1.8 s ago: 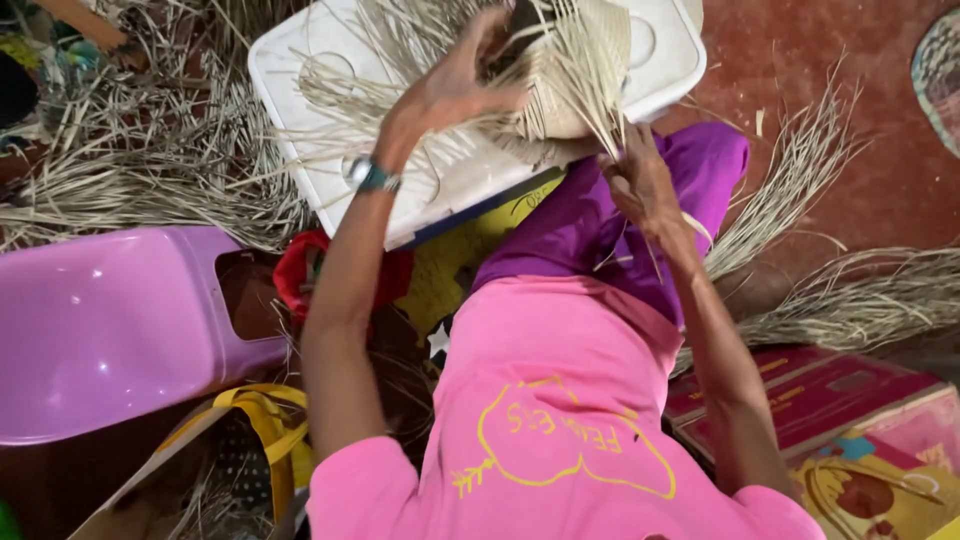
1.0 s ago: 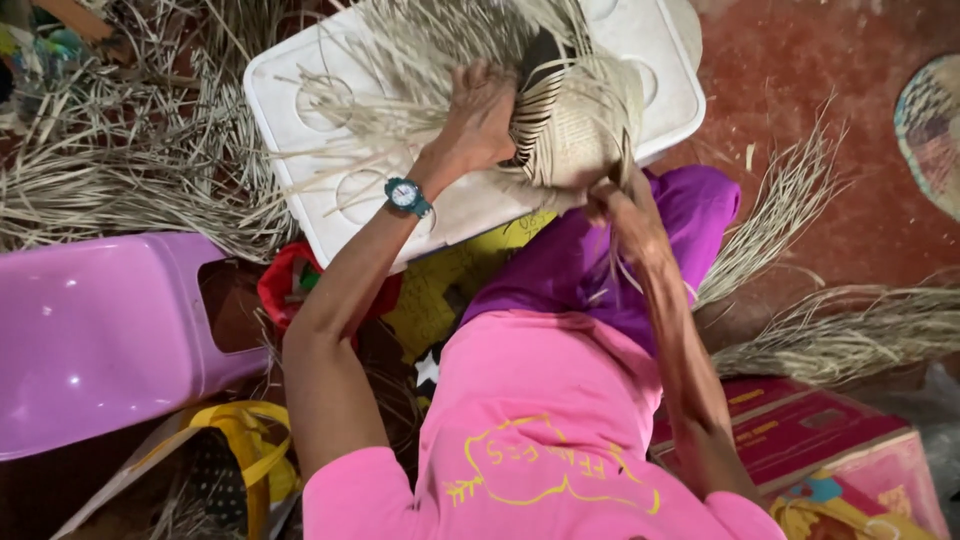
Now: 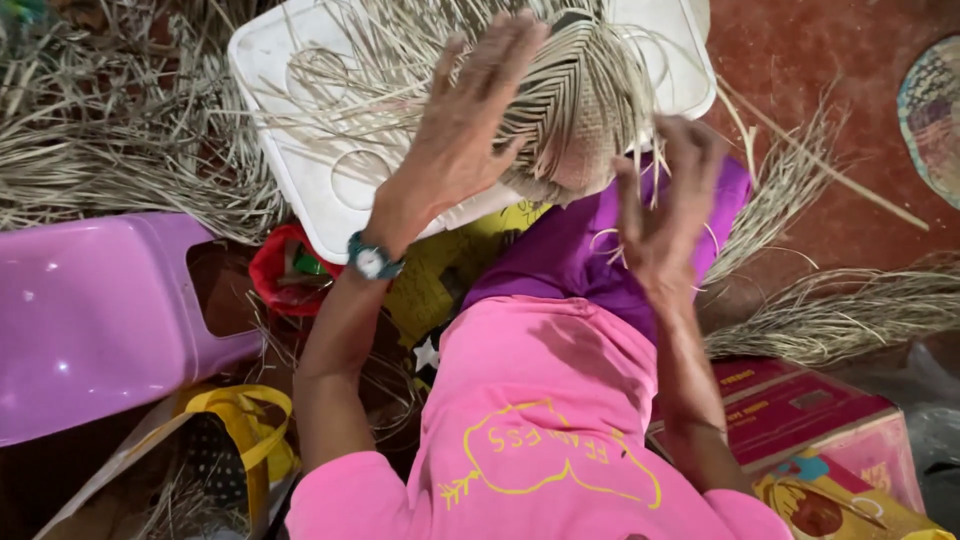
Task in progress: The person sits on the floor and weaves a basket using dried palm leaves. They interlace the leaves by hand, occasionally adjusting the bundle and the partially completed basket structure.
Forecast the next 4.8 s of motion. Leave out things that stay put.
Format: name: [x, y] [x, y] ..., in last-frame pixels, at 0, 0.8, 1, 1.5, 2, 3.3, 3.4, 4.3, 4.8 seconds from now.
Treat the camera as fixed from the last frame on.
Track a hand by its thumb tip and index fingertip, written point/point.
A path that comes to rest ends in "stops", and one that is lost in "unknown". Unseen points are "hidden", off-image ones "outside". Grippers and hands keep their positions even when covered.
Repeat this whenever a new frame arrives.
partially woven palm leaf basket: [567, 114] [592, 96] [585, 93] [595, 94] [593, 93] [603, 107] [607, 106] [590, 128] [576, 114]
left hand: [528, 136]/[532, 32] [539, 156]/[577, 40] [548, 159]/[576, 43] [561, 145]/[579, 40] [570, 140]/[578, 36] [588, 133]/[591, 126] [588, 136]/[589, 129] [590, 111]/[593, 108] [607, 84]/outside
right hand: [622, 154]/[655, 117] [537, 163]/[593, 138] [553, 151]/[603, 127] [558, 155]/[589, 136] [563, 142]/[597, 119] [591, 189]/[604, 137] [579, 164]/[596, 142] [878, 278]/[889, 275] [644, 330]/[630, 309]

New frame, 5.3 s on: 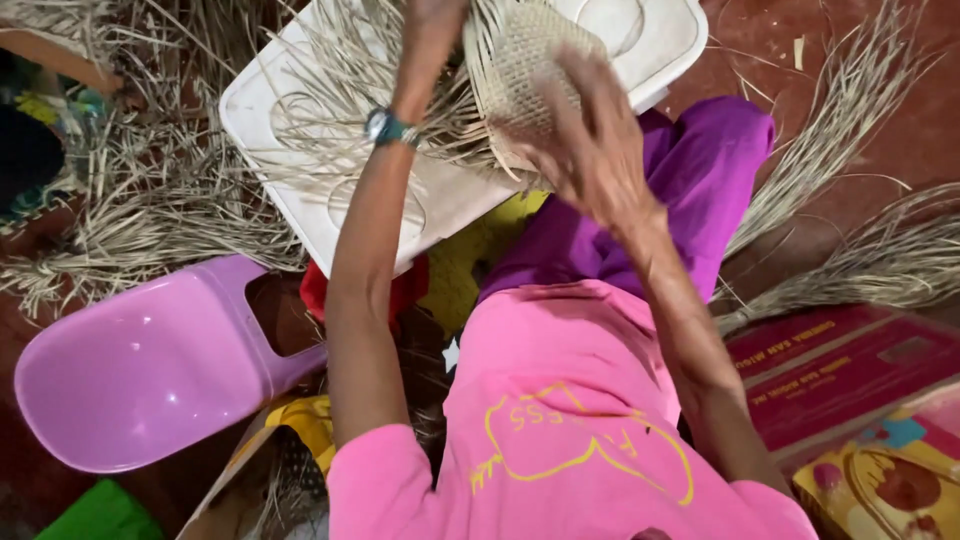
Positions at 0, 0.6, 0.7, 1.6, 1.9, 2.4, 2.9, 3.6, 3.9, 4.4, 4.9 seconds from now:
partially woven palm leaf basket: [528, 83] [510, 96] [521, 92] [517, 102] [518, 101] [523, 92] [524, 95] [532, 98] [540, 102] [560, 106] [557, 115]
right hand: [529, 156]/[546, 90] [489, 129]/[528, 49] [508, 122]/[516, 85] [485, 140]/[468, 124] [492, 147]/[471, 128] [482, 147]/[461, 131] [479, 130]/[482, 134] [517, 107]/[501, 112] [515, 111]/[510, 115] [521, 174]/[535, 152] [622, 194]/[613, 170]

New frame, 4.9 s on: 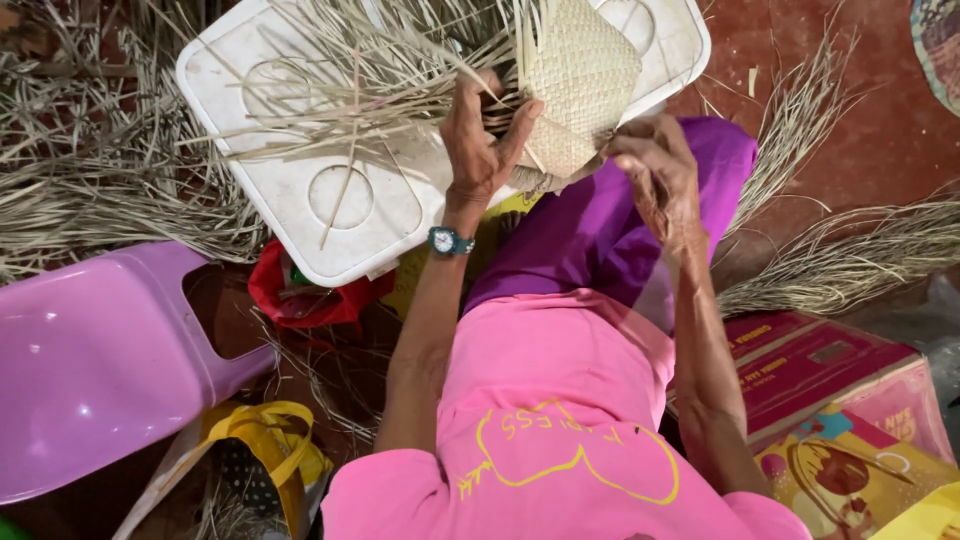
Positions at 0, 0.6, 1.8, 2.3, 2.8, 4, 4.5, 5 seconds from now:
partially woven palm leaf basket: [564, 87] [568, 87] [549, 82] [547, 78] [542, 95] stops
left hand: [534, 104]/[498, 79] [523, 122]/[507, 88] [462, 130]/[438, 108] [178, 206]/[177, 224] [493, 160]/[468, 138] [519, 130]/[497, 116] [514, 116]/[486, 91] [515, 124]/[468, 106]
right hand: [621, 176]/[612, 151] [730, 175]/[701, 161] [505, 113]/[504, 86] [487, 108]/[491, 98] [497, 109]/[518, 100] [489, 75]/[494, 50] [523, 106]/[508, 87] [509, 112]/[509, 106]

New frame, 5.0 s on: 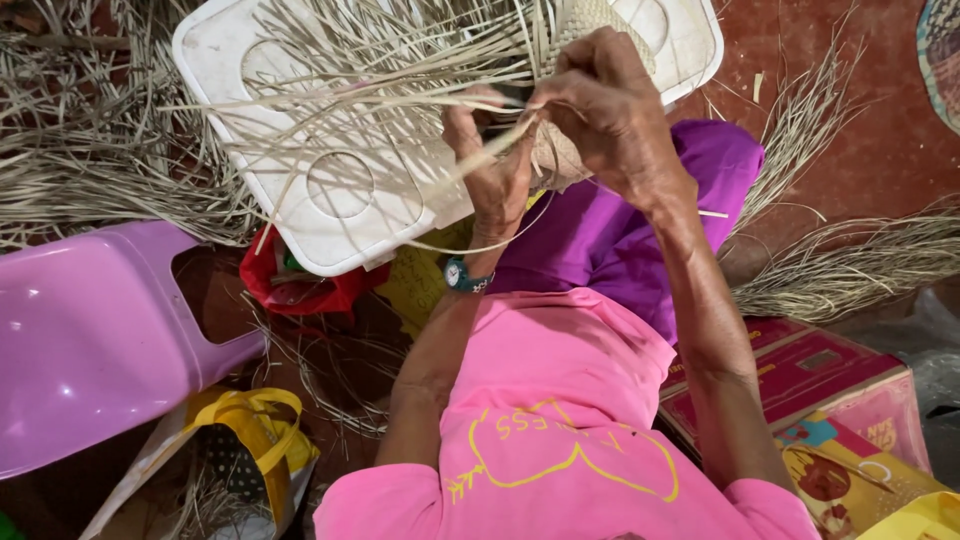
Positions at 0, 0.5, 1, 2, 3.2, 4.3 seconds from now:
left hand: [538, 117]/[490, 95] [535, 109]/[501, 82] [536, 113]/[532, 99] [527, 113]/[519, 104] [527, 115]/[518, 93] [516, 120]/[509, 112]
right hand: [533, 104]/[535, 98] [583, 43]/[570, 46] [584, 50]/[565, 40] [548, 104]/[542, 71] [540, 107]/[544, 86] [524, 141]/[539, 109]

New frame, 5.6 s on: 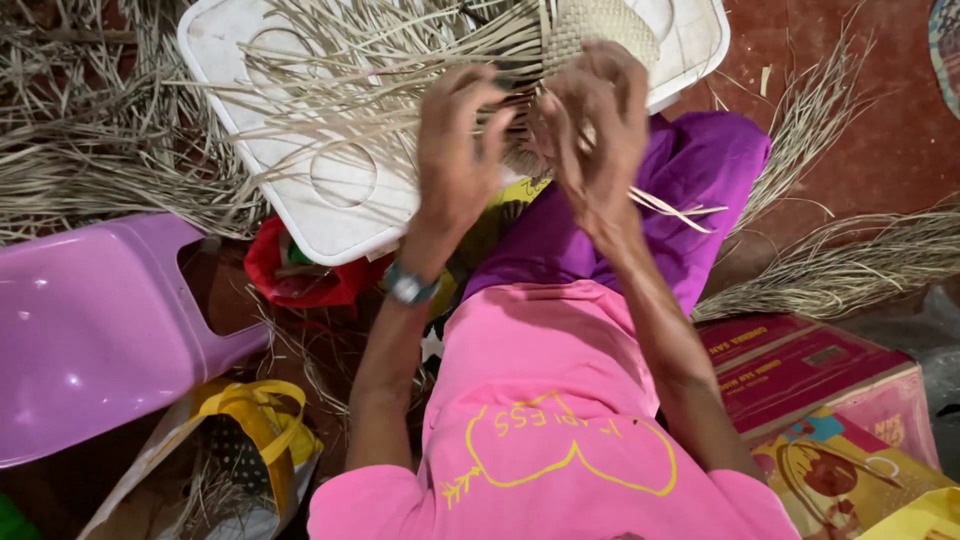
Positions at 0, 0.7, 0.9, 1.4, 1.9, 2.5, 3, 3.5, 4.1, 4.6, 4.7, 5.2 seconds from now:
partially woven palm leaf basket: [578, 75] [576, 45] [579, 42] [582, 39] [579, 42] [581, 32] [578, 28] [582, 24] [577, 27] stops
left hand: [500, 107]/[494, 90] [520, 93]/[505, 87] [513, 88]/[498, 91] [527, 84]/[508, 63] [529, 70]/[508, 57] [523, 65]/[522, 36] [521, 62]/[519, 16] [521, 62]/[536, 40] [524, 72]/[538, 74] [526, 55]/[481, 33] [526, 56]/[496, 38] [543, 51]/[525, 44]
right hand: [555, 92]/[561, 82] [552, 91]/[551, 80] [543, 92]/[549, 83] [534, 93]/[547, 78] [552, 88]/[559, 57] [573, 48]/[566, 49] [585, 19]/[586, 16] [589, 11]/[594, 9] [599, 30]/[589, 12] [594, 21]/outside [587, 22]/[594, 2] [572, 40]/[548, 15]

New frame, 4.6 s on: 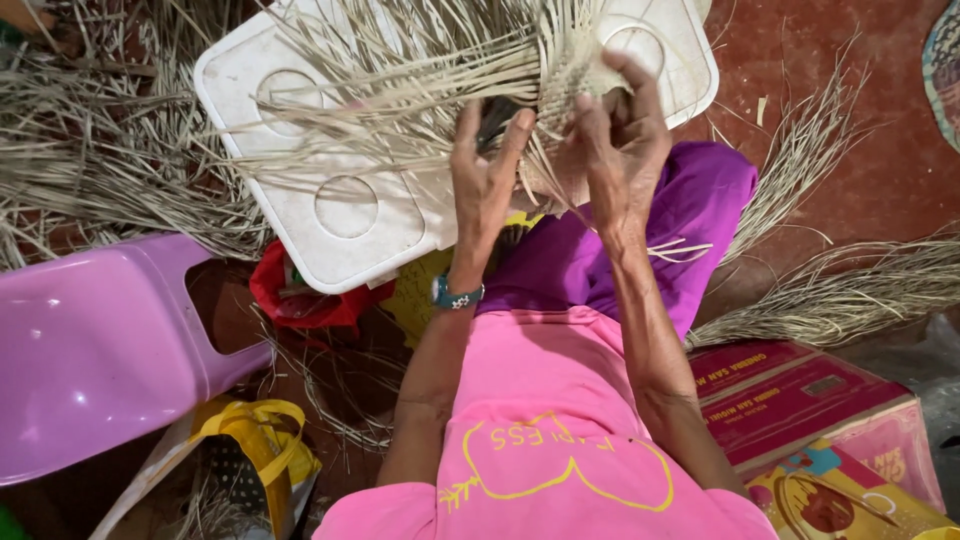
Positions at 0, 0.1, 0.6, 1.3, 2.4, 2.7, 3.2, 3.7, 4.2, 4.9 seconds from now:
left hand: [520, 126]/[479, 97] [520, 127]/[493, 105] [537, 119]/[520, 113] [529, 117]/[518, 99] [547, 121]/[510, 101] [534, 113]/[518, 105] [529, 109]/[527, 94] [543, 108]/[542, 66] [550, 118]/[551, 109] [548, 99]/[533, 88]
right hand: [583, 101]/[610, 61] [576, 103]/[583, 83] [563, 115]/[539, 94] [578, 97]/[576, 93] [587, 102]/[577, 85] [544, 121]/[549, 92] [563, 107]/[572, 116] [616, 72]/[605, 75] [597, 94]/[601, 80] [595, 93]/[587, 82]

